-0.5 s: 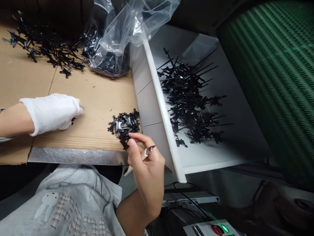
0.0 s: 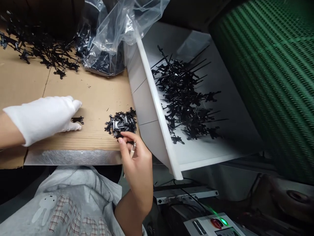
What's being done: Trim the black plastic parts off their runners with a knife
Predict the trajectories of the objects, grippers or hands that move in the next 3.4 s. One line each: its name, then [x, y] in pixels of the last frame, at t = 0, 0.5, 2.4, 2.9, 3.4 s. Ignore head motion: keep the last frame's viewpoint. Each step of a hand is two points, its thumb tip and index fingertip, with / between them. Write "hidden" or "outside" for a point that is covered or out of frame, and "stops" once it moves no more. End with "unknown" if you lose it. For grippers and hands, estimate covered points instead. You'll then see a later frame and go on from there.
craft knife with a cream handle: [132, 151] [122, 151] [125, 159] [114, 154] [103, 153]
small black H-shaped plastic part: [77, 121] [81, 125] hidden hidden [88, 150]
left hand: [81, 123]/[76, 115] [75, 123]/[78, 124] unknown
right hand: [119, 138]/[116, 135] [110, 139]/[107, 137] [106, 155]/[109, 129] [112, 147]/[104, 134] [81, 162]/[98, 158]

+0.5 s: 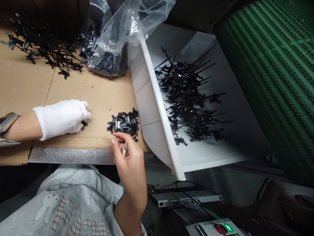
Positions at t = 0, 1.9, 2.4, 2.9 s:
craft knife with a cream handle: [124, 150] [128, 157] [117, 153] [107, 151]
small black H-shaped plastic part: [83, 124] hidden hidden [93, 147]
right hand: [112, 139]/[109, 136] [109, 153]/[112, 128] [115, 146]/[107, 132] [86, 159]/[101, 157]

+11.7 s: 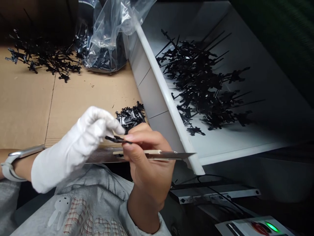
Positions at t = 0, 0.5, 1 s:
craft knife with a cream handle: [153, 155] [162, 154] [149, 153]
small black H-shaped plastic part: [118, 140] [119, 132] [118, 127]
left hand: [107, 125]/[115, 133] [116, 136]/[101, 143] [116, 126]/[100, 141]
right hand: [117, 138]/[123, 140] [127, 137]/[134, 133] [113, 137]/[117, 141]

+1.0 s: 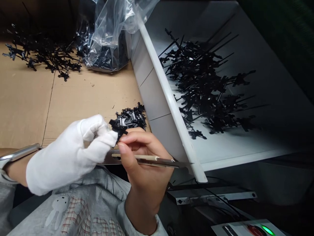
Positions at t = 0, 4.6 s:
craft knife with a cream handle: [150, 160] [137, 150]
small black H-shaped plastic part: [118, 130] [118, 144]
left hand: [116, 129]/[99, 144] [117, 143]/[102, 150]
right hand: [113, 141]/[117, 146] [119, 150]/[117, 135]

